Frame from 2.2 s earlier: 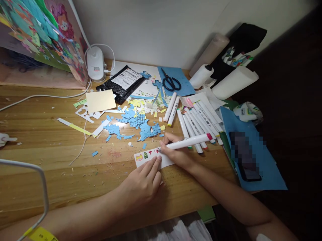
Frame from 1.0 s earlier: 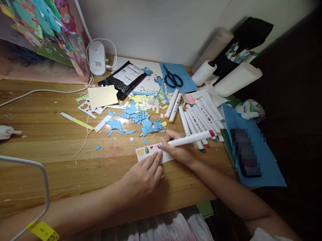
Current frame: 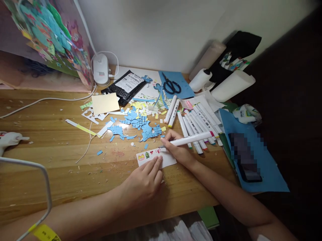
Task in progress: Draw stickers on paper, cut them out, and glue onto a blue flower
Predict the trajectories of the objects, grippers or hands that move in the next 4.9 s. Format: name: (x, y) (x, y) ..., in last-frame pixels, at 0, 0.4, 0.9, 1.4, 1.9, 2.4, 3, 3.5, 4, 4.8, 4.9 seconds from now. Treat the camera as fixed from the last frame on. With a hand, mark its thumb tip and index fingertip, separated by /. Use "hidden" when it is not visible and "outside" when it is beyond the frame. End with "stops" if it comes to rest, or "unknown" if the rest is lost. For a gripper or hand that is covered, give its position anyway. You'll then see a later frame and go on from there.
white marker with pink-red end: (189, 139) (187, 147) (188, 145) stops
right hand: (162, 139)/(168, 144) (160, 144)/(163, 138) (162, 145)/(166, 145) (158, 145)/(167, 151) (158, 146)/(167, 151) (158, 146)/(168, 151) (159, 146)/(169, 151) (160, 146)/(169, 151) (161, 145)/(170, 150) (158, 144)/(167, 150) (158, 145)/(166, 150)

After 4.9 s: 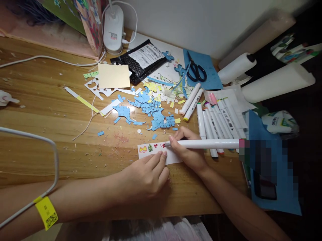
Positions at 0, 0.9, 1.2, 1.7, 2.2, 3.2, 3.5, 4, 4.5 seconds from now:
white marker with pink-red end: (207, 144) (205, 144) (209, 149) (204, 147) (204, 145) (203, 143) (211, 144) (201, 139) (200, 141)

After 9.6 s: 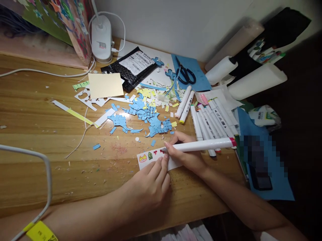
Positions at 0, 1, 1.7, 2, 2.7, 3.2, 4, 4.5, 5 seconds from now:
right hand: (164, 144)/(173, 150) (167, 143)/(176, 149) (166, 144)/(175, 150) (166, 144)/(175, 150) (166, 143)/(175, 149) (169, 140)/(179, 148) stops

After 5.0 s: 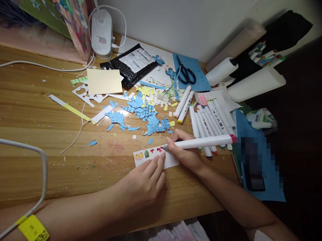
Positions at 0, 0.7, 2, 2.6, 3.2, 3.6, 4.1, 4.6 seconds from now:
right hand: (165, 140)/(175, 147) (164, 140)/(174, 148) (165, 140)/(176, 147) (166, 139)/(176, 147) (165, 140)/(175, 147) (165, 139)/(175, 147) (164, 140)/(175, 148) (172, 139)/(177, 142)

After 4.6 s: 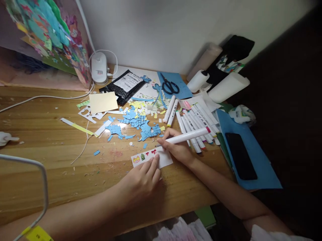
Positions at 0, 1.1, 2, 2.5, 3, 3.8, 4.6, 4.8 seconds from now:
white marker with pink-red end: (185, 137) (308, 176) (185, 145) (185, 146) (205, 162) (208, 216) (198, 179) (192, 192)
white marker cap: hidden hidden hidden hidden (156, 166) (167, 198) (160, 169) (157, 169)
left hand: (158, 177)/(156, 170) (157, 182)/(157, 171) (158, 181)/(156, 172) (157, 180)/(156, 171) (158, 169)/(154, 165) (167, 197)/(180, 192) (157, 166)/(153, 174) (153, 162)/(148, 175)
right hand: (160, 141)/(166, 143) (244, 137)/(226, 138) (159, 145)/(168, 148) (158, 145)/(166, 149) (170, 158)/(178, 163) (149, 206)/(144, 191) (166, 179)/(173, 172) (159, 184)/(167, 183)

